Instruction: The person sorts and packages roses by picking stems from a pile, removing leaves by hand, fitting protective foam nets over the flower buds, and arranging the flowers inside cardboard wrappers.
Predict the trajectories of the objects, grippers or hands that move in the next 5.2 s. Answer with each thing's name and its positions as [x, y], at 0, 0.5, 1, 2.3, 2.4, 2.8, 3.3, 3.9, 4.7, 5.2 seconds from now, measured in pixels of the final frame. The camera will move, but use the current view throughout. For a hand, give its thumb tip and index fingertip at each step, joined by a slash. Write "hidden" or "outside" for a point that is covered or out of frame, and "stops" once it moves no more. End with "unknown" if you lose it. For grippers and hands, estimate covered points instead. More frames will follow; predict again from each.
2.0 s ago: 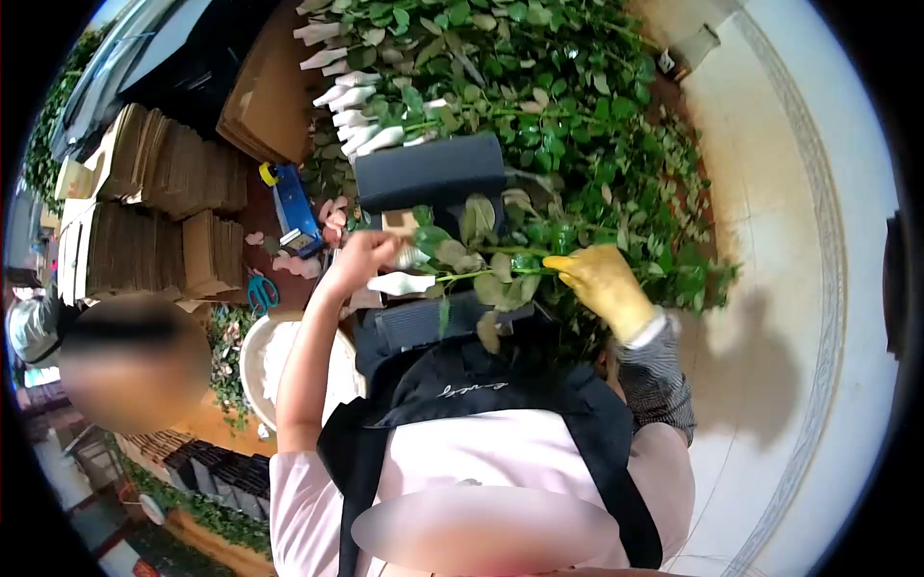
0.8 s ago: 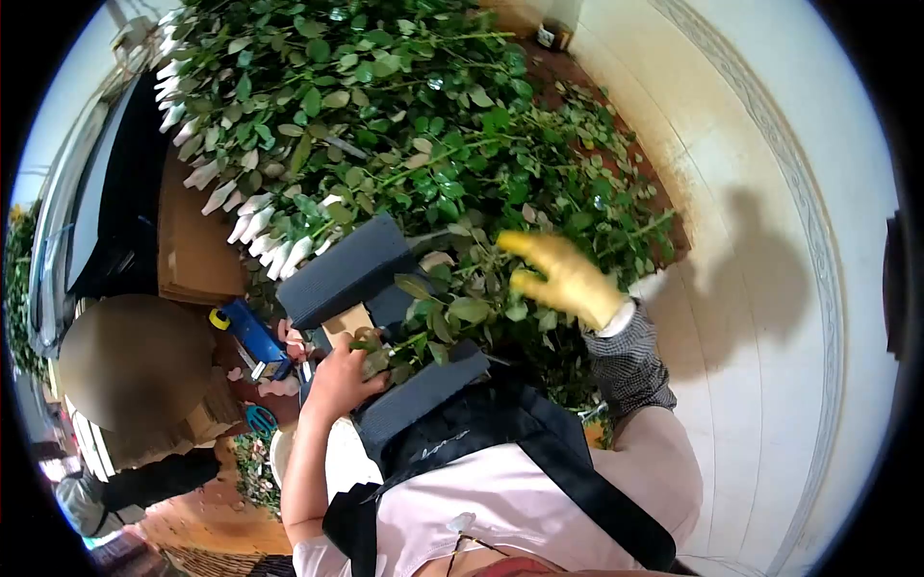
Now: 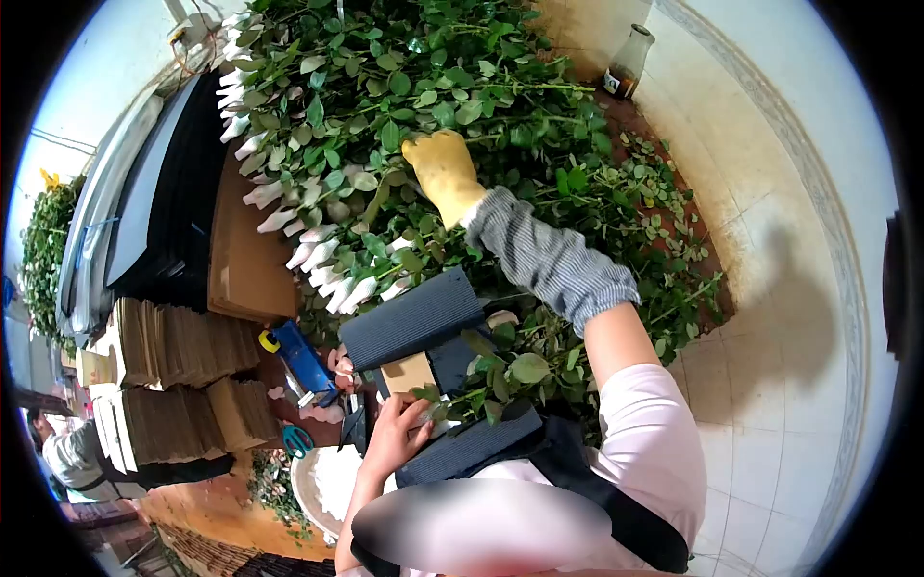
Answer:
leafy pink rose stem: [430, 162] [469, 223] [467, 245] stops
leafy pink rose stem: hidden hidden [429, 141] [531, 363] [515, 367] [515, 367] [515, 367] hidden hidden hidden
leafy pink rose stem: hidden hidden hidden hidden hidden [396, 116] [427, 136] [529, 337] [520, 343] [520, 343]
white foam net: hidden hidden hidden hidden hidden hidden [265, 160] [397, 358] hidden hidden
left hand: [430, 424]/[427, 402] [429, 423]/[428, 401] [430, 423]/[428, 402] [427, 423]/[416, 396] stops
right hand: [426, 165]/[416, 154] [502, 215]/[491, 207] [455, 138]/[449, 123] [604, 295]/[590, 273] [580, 246]/[566, 215] [410, 112]/[412, 107] [465, 141]/[458, 131] [586, 316]/[570, 314] [440, 150]/[422, 122] [424, 134]/[419, 132]

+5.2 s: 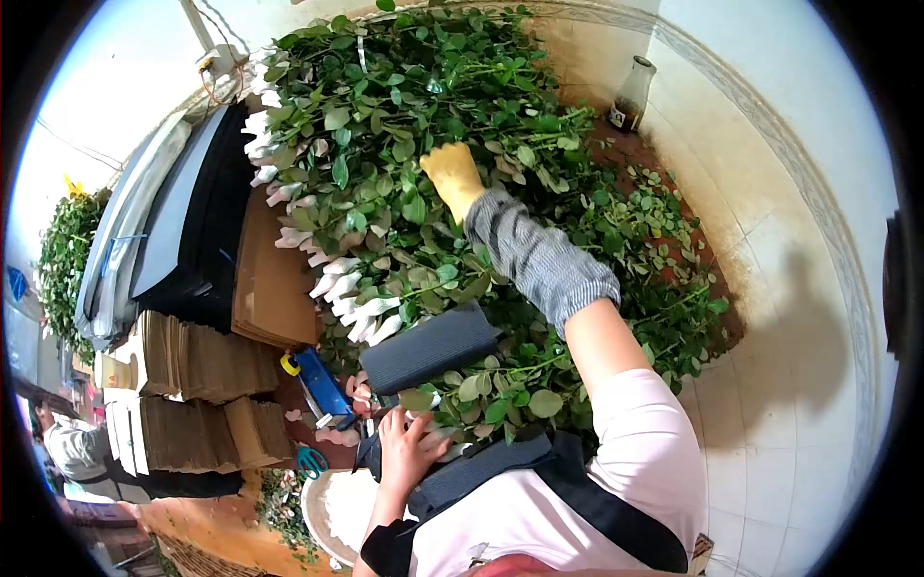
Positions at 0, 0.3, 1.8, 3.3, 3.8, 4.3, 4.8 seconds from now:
small bunch of leafy roses: [422, 173] [434, 189] [432, 248] [519, 254] [514, 287] hidden hidden
leafy pink rose stem: hidden hidden hidden hidden [469, 219] [568, 258] [570, 283]
right hand: [441, 175]/[436, 172] [450, 186]/[449, 186] [464, 224]/[459, 227] [576, 249]/[559, 237] [461, 228]/[461, 213] [549, 241]/[541, 235] [469, 220]/[456, 213]

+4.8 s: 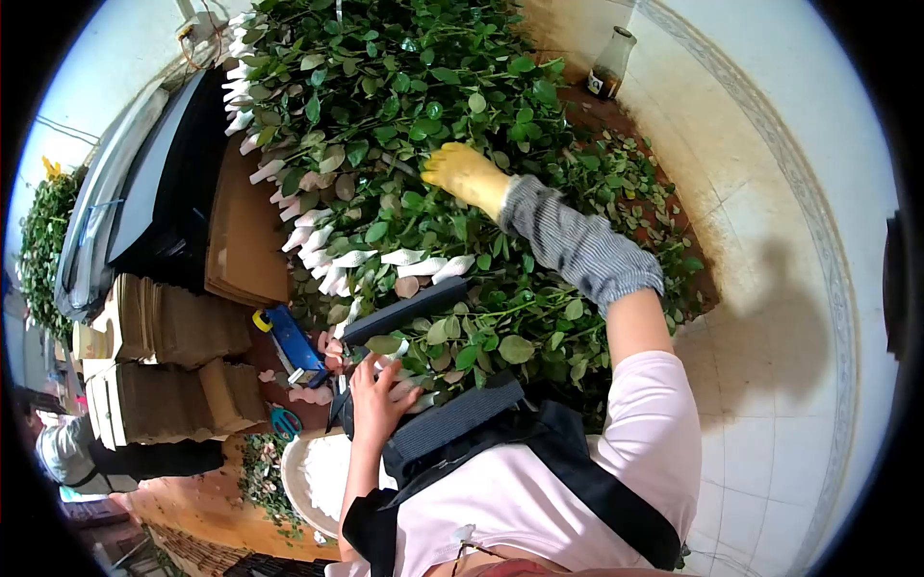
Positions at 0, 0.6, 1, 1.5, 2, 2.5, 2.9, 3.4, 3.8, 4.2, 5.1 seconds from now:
leafy pink rose stem: [422, 167] [399, 138] [656, 18] [491, 315] [495, 308] stops
white foam nets: hidden hidden hidden hidden hidden [403, 397] [351, 430] [328, 386] hidden hidden hidden
white foam net: hidden [265, 241] [310, 295] [371, 359] [373, 351] [375, 342] stops
left hand: [413, 393]/[395, 365] [413, 391]/[397, 363] [414, 391]/[397, 363] [416, 391]/[397, 363] [401, 388]/[394, 362] [406, 410]/[392, 415] [332, 403]/[335, 407] [326, 401]/[332, 408] [392, 376]/[381, 384] [385, 382]/[370, 389] [381, 360]/[379, 368]
right hand: [439, 169]/[427, 163] [454, 107]/[443, 103] outside [567, 292]/[545, 288] [558, 304]/[547, 278] [439, 400]/[437, 389] [426, 390]/[429, 377] [445, 383]/[446, 371] [428, 368]/[434, 358] [428, 368]/[431, 356] [426, 343]/[423, 338]

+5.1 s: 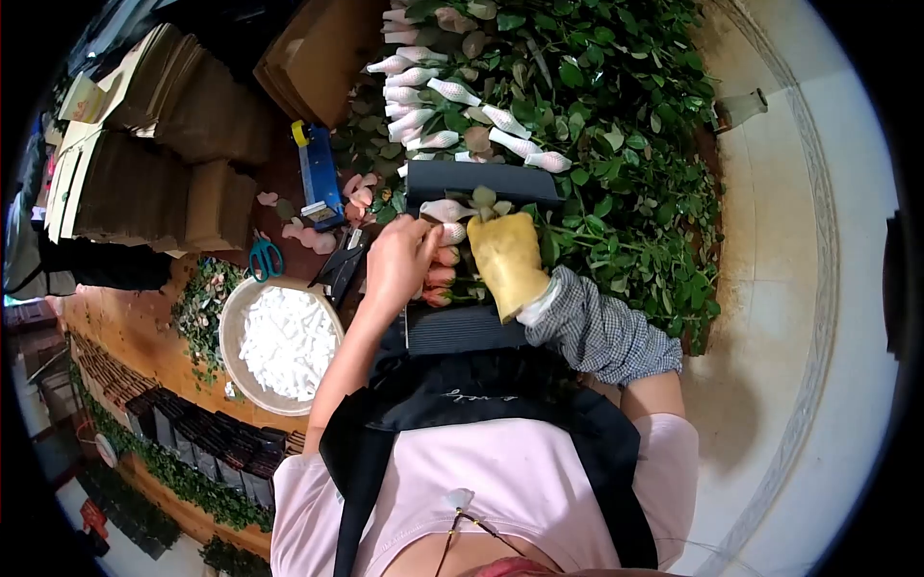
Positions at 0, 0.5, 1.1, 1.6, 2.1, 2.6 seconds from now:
left hand: [438, 233]/[425, 240] [430, 232]/[412, 231] [266, 327]/[237, 320] [406, 269]/[406, 264] [420, 242]/[416, 231] [445, 220]/[445, 211]
right hand: [484, 239]/[481, 232] [478, 236]/[487, 231] [481, 241]/[482, 225] [464, 274]/[462, 253] [466, 232]/[474, 217] [471, 228]/[478, 212]

